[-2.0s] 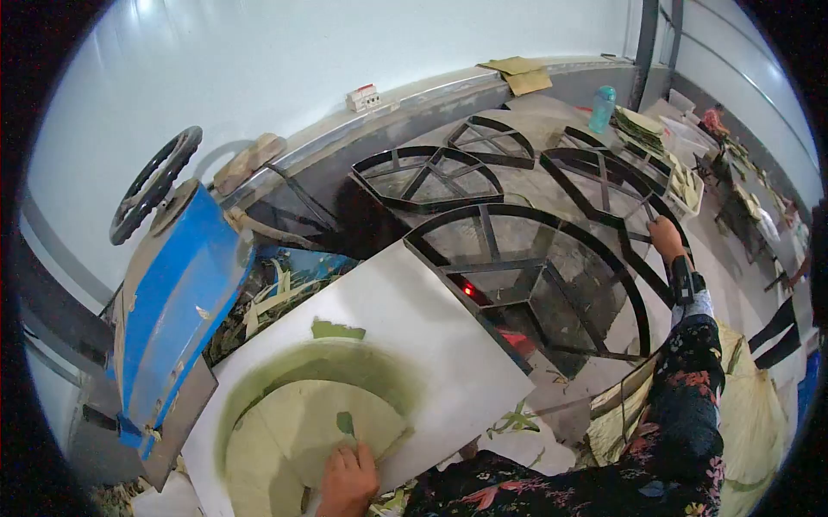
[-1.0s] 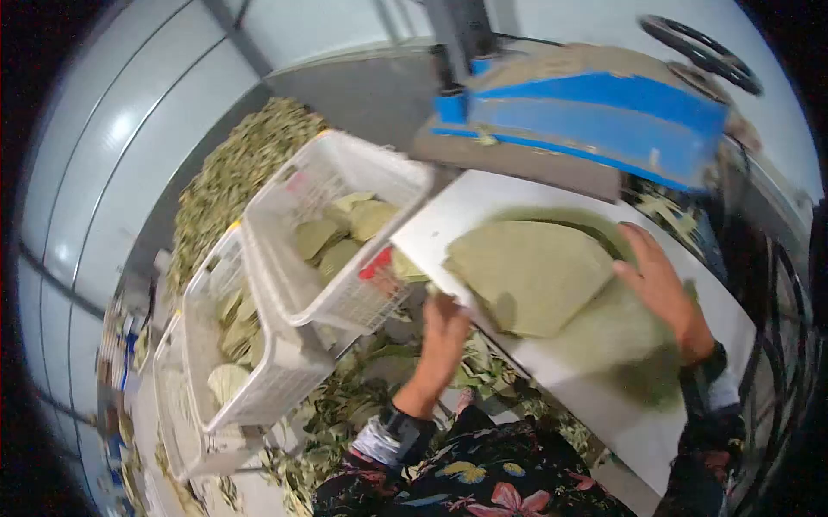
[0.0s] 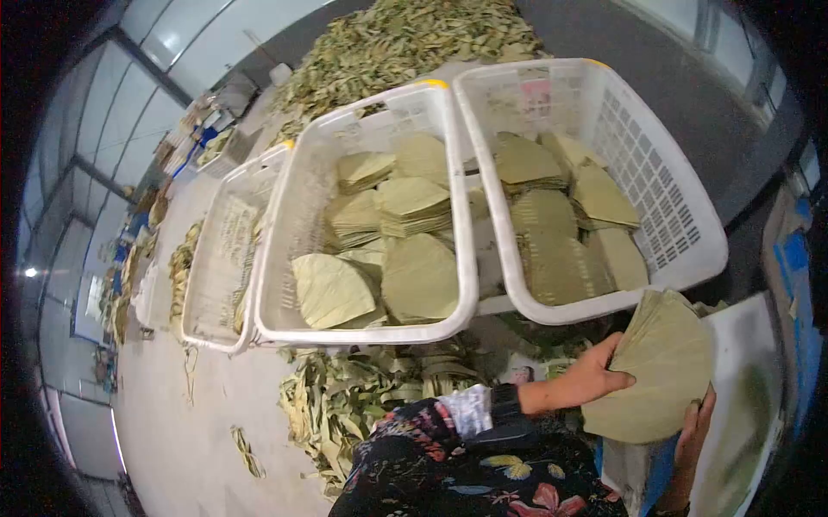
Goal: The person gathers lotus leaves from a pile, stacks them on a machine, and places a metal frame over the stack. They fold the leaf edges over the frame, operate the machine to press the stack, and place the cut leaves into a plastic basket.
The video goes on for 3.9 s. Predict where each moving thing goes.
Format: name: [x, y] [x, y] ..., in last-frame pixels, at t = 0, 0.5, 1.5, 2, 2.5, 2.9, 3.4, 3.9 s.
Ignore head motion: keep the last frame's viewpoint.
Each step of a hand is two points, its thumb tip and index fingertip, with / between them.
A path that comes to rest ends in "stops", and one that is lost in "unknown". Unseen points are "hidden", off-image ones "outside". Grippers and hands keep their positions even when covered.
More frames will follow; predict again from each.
stack of cut fan-shaped leaf pieces: [653, 371] [380, 209] hidden hidden hidden hidden hidden hidden
left hand: [633, 380]/[639, 339] [341, 215]/[342, 191] [553, 451]/[562, 448] outside outside outside outside outside
right hand: [697, 403]/[708, 381] [584, 392]/[587, 384] [492, 505]/[511, 503] outside outside outside outside outside

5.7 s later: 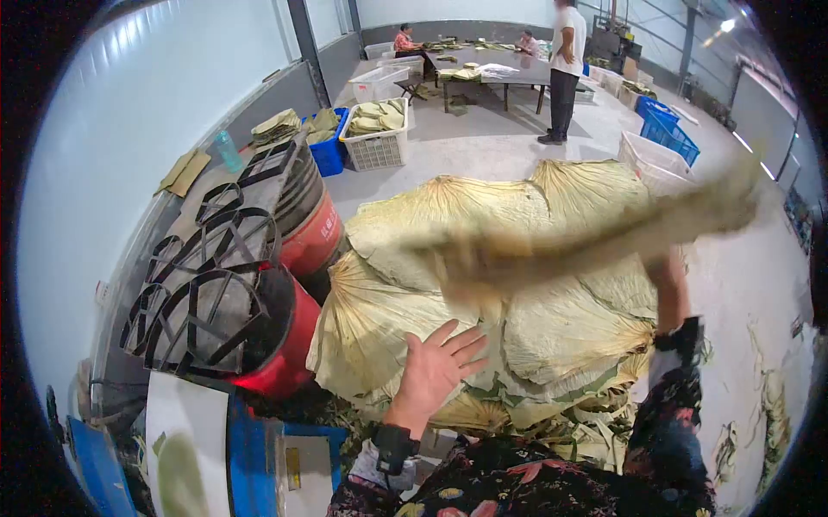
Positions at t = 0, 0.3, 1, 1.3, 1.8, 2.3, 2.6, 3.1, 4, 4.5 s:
stack of large lotus leaves: [582, 239] [537, 368] [304, 348] [229, 409] [175, 469] outside outside [150, 474] [164, 471] [154, 468]
left hand: [419, 335]/[462, 329] [459, 383]/[464, 369] [294, 462]/[278, 440] [237, 515]/[230, 494] outside outside outside outside outside outside
right hand: [633, 239]/[637, 220] [567, 287]/[558, 277] [412, 423]/[383, 406] [326, 455]/[315, 429] [228, 475]/[212, 464] [238, 515]/[240, 513] [216, 495]/[214, 478] [158, 433]/[152, 417] [163, 459]/[158, 452] [163, 482]/[158, 468]

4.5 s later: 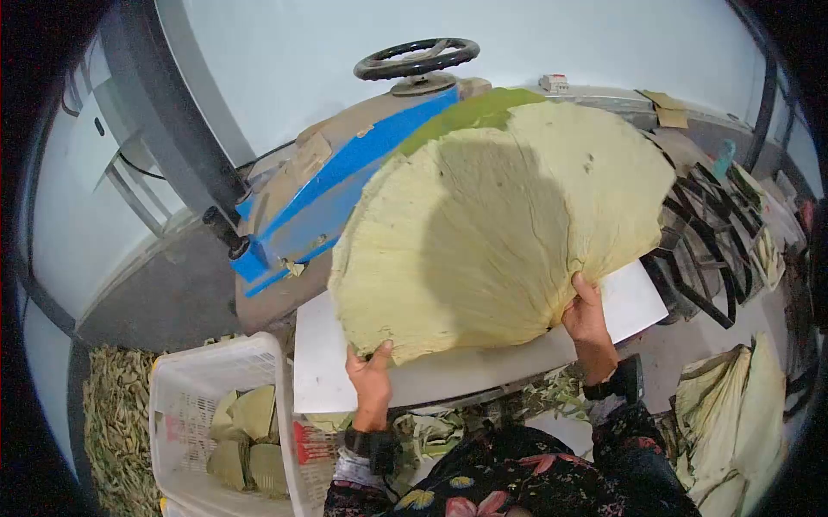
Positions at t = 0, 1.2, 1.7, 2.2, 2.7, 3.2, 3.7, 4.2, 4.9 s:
black fan-shaped metal cutting frame: [712, 220] [712, 220] [712, 220] [713, 211] [697, 204] [663, 214] [443, 286] [453, 283] [492, 273]
stack of large lotus leaves: [498, 226] [473, 300] [468, 313] stops
left hand: [391, 344]/[374, 325] [472, 393]/[466, 351] [481, 391]/[470, 358] [490, 380]/[477, 347] [480, 389]/[467, 360] [478, 389]/[471, 355] [476, 392]/[468, 359] [476, 392]/[472, 359] [494, 367]/[495, 334]
right hand: [573, 277]/[566, 257] [519, 331]/[516, 319] [639, 268]/[643, 259] [710, 226]/[717, 222] [714, 227]/[715, 222] [689, 224]/[686, 217] [497, 315]/[482, 307] [483, 324]/[467, 316] [554, 310]/[553, 294]

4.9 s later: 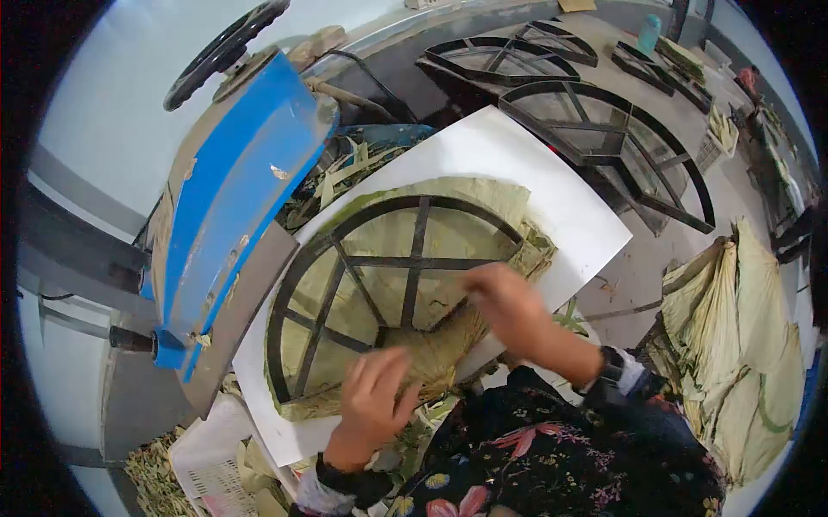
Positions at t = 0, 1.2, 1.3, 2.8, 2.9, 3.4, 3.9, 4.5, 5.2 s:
black fan-shaped metal cutting frame: [375, 284] [388, 264] [390, 262] [384, 277] [384, 275] [382, 276] [378, 273] [384, 280] [384, 280]
stack of large lotus leaves: [395, 295] [404, 282] [405, 281] [418, 282] [420, 281] [425, 281] [426, 281] [479, 257] [479, 257]
left hand: [423, 389]/[408, 355] [479, 287]/[475, 251] [485, 294]/[480, 252] [460, 331]/[467, 297] [459, 328]/[468, 298] [458, 330]/[465, 296] [458, 326]/[463, 288] [373, 353]/[366, 316] [113, 328]/[121, 326]
right hand: [474, 299]/[466, 282] [489, 303]/[486, 306] [494, 309]/[491, 309] [506, 365]/[503, 331] [506, 363]/[502, 327] [502, 360]/[494, 322] [511, 363]/[503, 327] [461, 401]/[433, 375] [429, 393]/[413, 386]

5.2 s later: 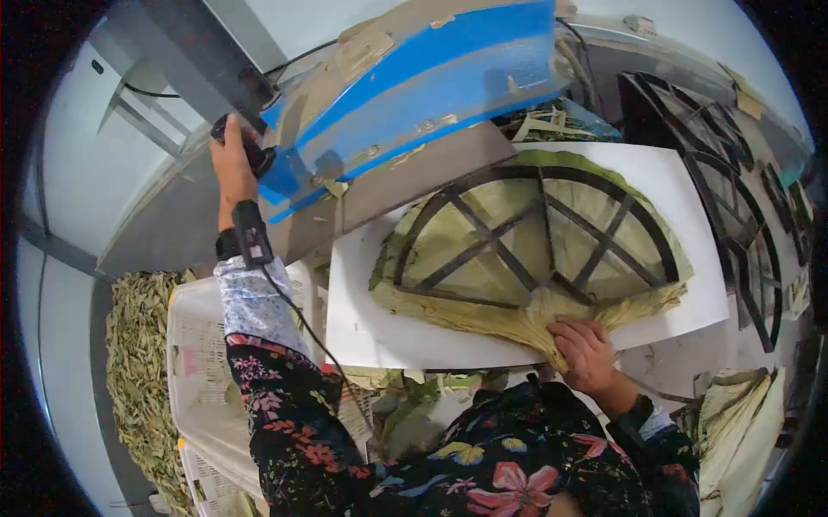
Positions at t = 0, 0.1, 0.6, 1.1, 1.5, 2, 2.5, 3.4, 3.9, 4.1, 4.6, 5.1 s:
blue swing arm of the press: [408, 97] [403, 95] [422, 135] [449, 154] [447, 154] [453, 162] [449, 157] [541, 170] [561, 168] [570, 169] [551, 171] [420, 151]
left hand: [231, 114]/[239, 121] [231, 117]/[238, 125] [252, 216]/[266, 194] [216, 156]/[234, 144] [229, 171]/[238, 151] [250, 189]/[253, 170] [245, 188]/[257, 173] [574, 248]/[558, 195] [586, 275]/[581, 234] [582, 275]/[588, 237] [434, 238]/[436, 215] [403, 277]/[320, 236]
right hand: [563, 354]/[558, 340] [562, 354]/[558, 341] [560, 364]/[557, 342] [529, 249]/[471, 227] [484, 239]/[464, 282] [492, 259]/[474, 292] [550, 253]/[513, 283] [785, 222]/[762, 238] [766, 219]/[750, 240] [758, 219]/[743, 239] [763, 230]/[735, 231] [670, 233]/[689, 210]

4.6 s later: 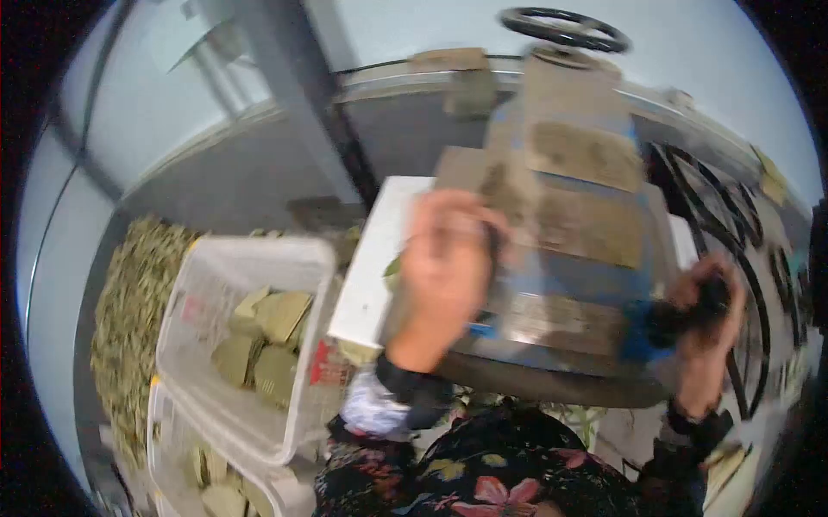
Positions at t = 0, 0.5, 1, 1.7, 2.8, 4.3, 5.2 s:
black fan-shaped metal cutting frame: [637, 299] [637, 299] [637, 299] [637, 299] [555, 285] [770, 339] [768, 260]
stack of large lotus leaves: [393, 271] [393, 271] [393, 271] [393, 271] [393, 271] [393, 271] [489, 278]
blue swing arm of the press: [569, 220] [459, 178] [460, 117] stops
bunch of leaf edge trimmings: hidden hidden [563, 346] [452, 281] hidden hidden hidden
left hand: [467, 210]/[471, 200] [430, 257]/[375, 209] [522, 368]/[542, 329] [498, 389]/[523, 361] [507, 284]/[536, 277] [602, 370]/[611, 350] [488, 321]/[486, 308]
right hand: [732, 270]/[706, 271] [661, 285]/[682, 269] [646, 283]/[659, 271] [546, 370]/[536, 361] [582, 297]/[589, 283] [777, 364]/[777, 363] [701, 239]/[699, 219]

